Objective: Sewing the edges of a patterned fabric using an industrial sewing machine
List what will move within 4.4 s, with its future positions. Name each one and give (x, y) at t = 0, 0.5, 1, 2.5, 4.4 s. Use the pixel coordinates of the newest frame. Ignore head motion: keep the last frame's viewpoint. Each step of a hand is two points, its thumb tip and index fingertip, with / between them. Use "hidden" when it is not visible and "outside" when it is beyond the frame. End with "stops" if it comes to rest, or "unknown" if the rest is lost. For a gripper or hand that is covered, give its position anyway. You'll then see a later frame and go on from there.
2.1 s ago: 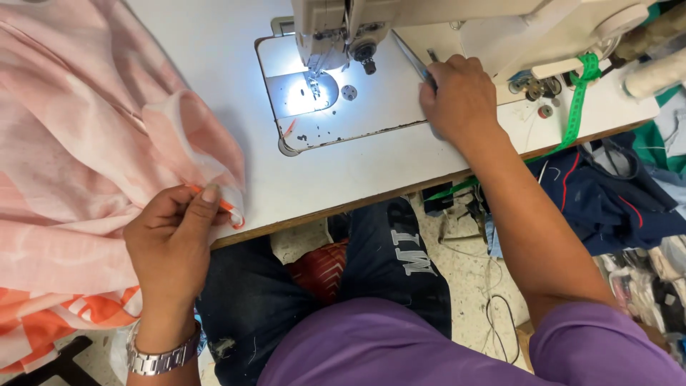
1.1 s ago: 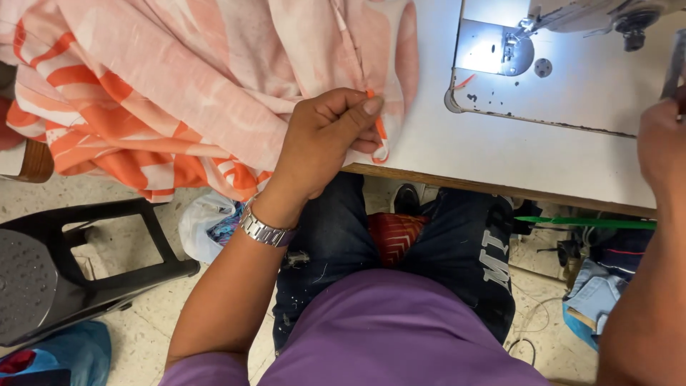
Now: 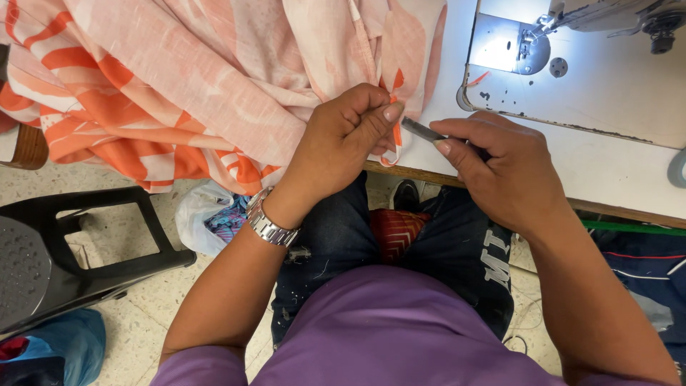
pink and orange patterned fabric: (214, 80) (229, 81) (239, 79) (234, 78) (346, 49)
thin metal blade with red end: (439, 138) (434, 143) (436, 148) (424, 168) (604, 126)
left hand: (397, 111)/(396, 121) (405, 111)/(400, 124) (408, 111)/(400, 124) (404, 106)/(394, 123) outside
right hand: (443, 145)/(433, 126) (437, 153)/(427, 140) (436, 160)/(425, 144) (433, 172)/(418, 161) (466, 104)/(467, 83)

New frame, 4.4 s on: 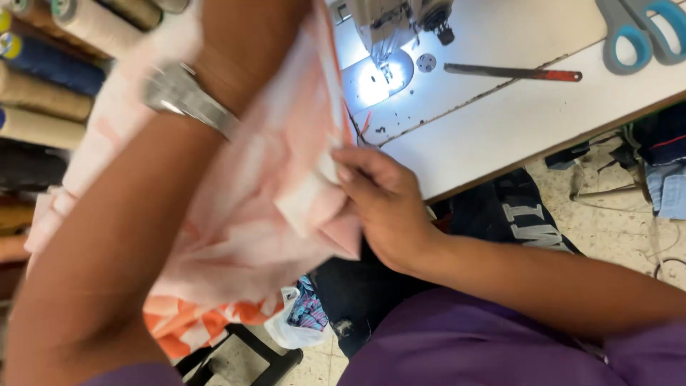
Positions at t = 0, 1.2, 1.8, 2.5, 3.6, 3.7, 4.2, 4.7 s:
pink and orange patterned fabric: (236, 198) (237, 249) (256, 253) (247, 263) (258, 258) (258, 258) (268, 254) (270, 251)
left hand: (251, 14)/outside (172, 266)/(170, 267) (369, 208)/(358, 222) (359, 210)/(358, 219) (365, 220)/(359, 215) (367, 219)/(361, 219) (357, 251)/(353, 246) (365, 234)/(360, 251)
right hand: (345, 171)/(338, 153) (367, 171)/(358, 187) (351, 177)/(354, 189) (353, 190)/(362, 194) (371, 198)/(381, 200) (375, 200)/(382, 199) (370, 191)/(366, 194) (376, 189)/(368, 189)

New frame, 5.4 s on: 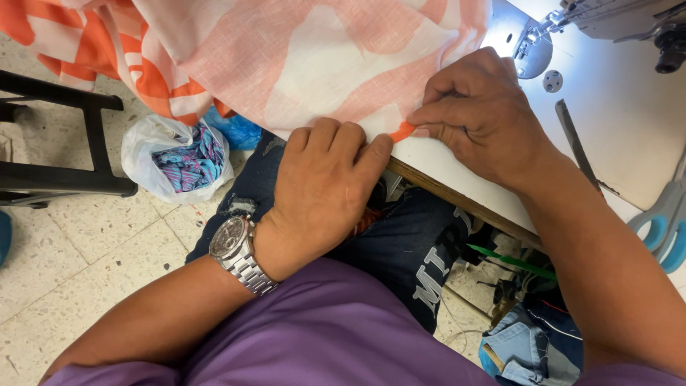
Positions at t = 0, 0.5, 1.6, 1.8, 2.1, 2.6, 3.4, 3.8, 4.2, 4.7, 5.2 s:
pink and orange patterned fabric: (268, 59) (268, 63) (275, 68) (274, 67) (270, 60) (228, 13) outside outside outside outside outside
left hand: (379, 149)/(382, 139) (376, 148)/(379, 146) (378, 143)/(365, 165) (381, 139)/(364, 160) (381, 138)/(361, 156) (374, 143)/(384, 135) (351, 150)/(361, 140) (398, 139)/(375, 132) (455, 90)/(447, 81) (428, 91)/(429, 87) (463, 100)/(455, 77)
right hand: (415, 125)/(407, 117) (414, 131)/(406, 125) (418, 126)/(413, 126) (417, 123)/(418, 122) (422, 116)/(424, 121) (412, 113)/(414, 103) (378, 153)/(380, 128) (393, 143)/(390, 135) (435, 140)/(422, 136) (439, 143)/(424, 140) (450, 143)/(439, 137)

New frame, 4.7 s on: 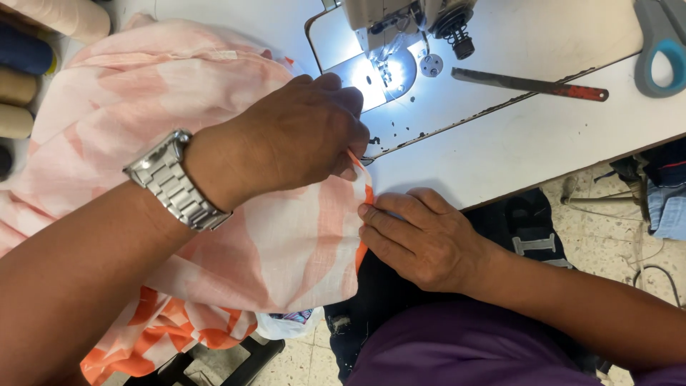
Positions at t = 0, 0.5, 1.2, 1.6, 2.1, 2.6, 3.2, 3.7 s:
pink and orange patterned fabric: (182, 193) (186, 188) (174, 151) (184, 133) (186, 121) (186, 119) (190, 133) (185, 145)
left hand: (347, 170)/(345, 165) (376, 145)/(354, 140) (375, 94)/(359, 92) (316, 61)/(350, 45) (322, 46)/(347, 32) (322, 44)/(347, 27) (372, 126)/(365, 131) (380, 136)/(382, 115)
right hand: (373, 228)/(366, 228) (381, 219)/(374, 215) (381, 185)/(389, 187) (388, 151)/(403, 157) (406, 124)/(406, 148) (399, 130)/(396, 147) (394, 132)/(394, 145) (396, 151)/(395, 158)

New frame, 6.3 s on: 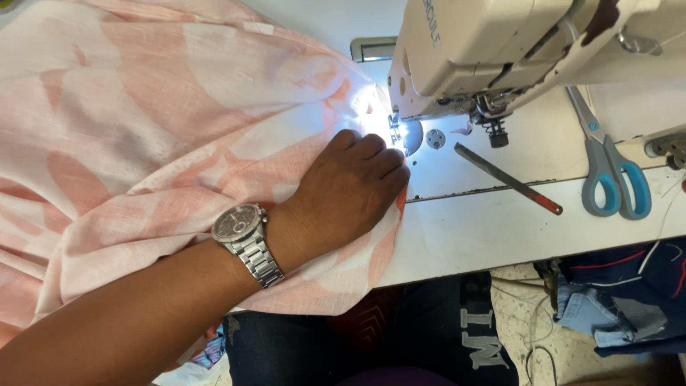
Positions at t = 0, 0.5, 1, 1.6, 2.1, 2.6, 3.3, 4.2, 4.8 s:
pink and orange patterned fabric: (177, 161) (187, 158) (203, 158) (196, 183) (221, 165) (222, 224) (205, 241) (184, 241) (183, 243)
left hand: (402, 177)/(395, 175) (404, 175)/(396, 174) (393, 167)/(390, 187) (383, 162)/(373, 177) (327, 85)/(325, 94) (420, 259)/(398, 245) (407, 222)/(404, 239) (381, 226)/(389, 193) (386, 204)/(376, 207)
right hand: (631, 146)/(633, 143) (607, 227)/(606, 223) (521, 201)/(511, 189) (420, 209)/(401, 209) (427, 219)/(406, 212) (408, 214)/(403, 210) (420, 176)/(403, 178) (433, 150)/(392, 160) (400, 167)/(383, 168)

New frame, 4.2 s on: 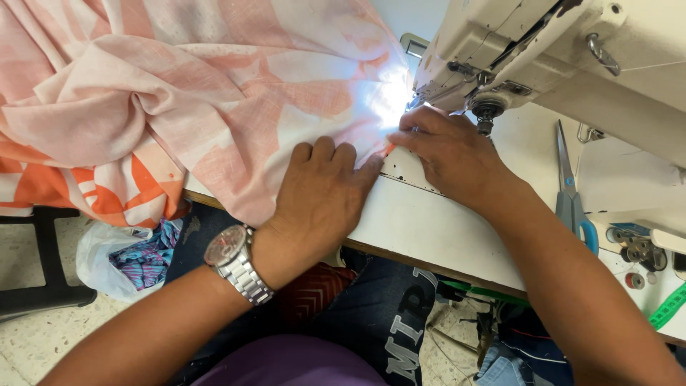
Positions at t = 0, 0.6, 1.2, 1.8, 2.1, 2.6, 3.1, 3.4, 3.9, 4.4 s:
pink and orange patterned fabric: (193, 107) (192, 102) (184, 101) (185, 108) (185, 109) (184, 110) (183, 117) stops
left hand: (359, 177)/(378, 154) (371, 159)/(362, 158) (375, 163)/(364, 154) (363, 171)/(348, 174) (363, 171)/(346, 180) (358, 174)/(351, 171) (360, 181)/(359, 175) (366, 176)/(365, 172) stops
right hand: (430, 145)/(392, 136) (397, 141)/(383, 134) (396, 139)/(391, 140) (395, 133)/(386, 140) (392, 137)/(384, 142) (392, 143)/(387, 140) (394, 156)/(377, 146) (390, 161)/(371, 144) (389, 154)/(382, 145) (387, 151)/(379, 148)

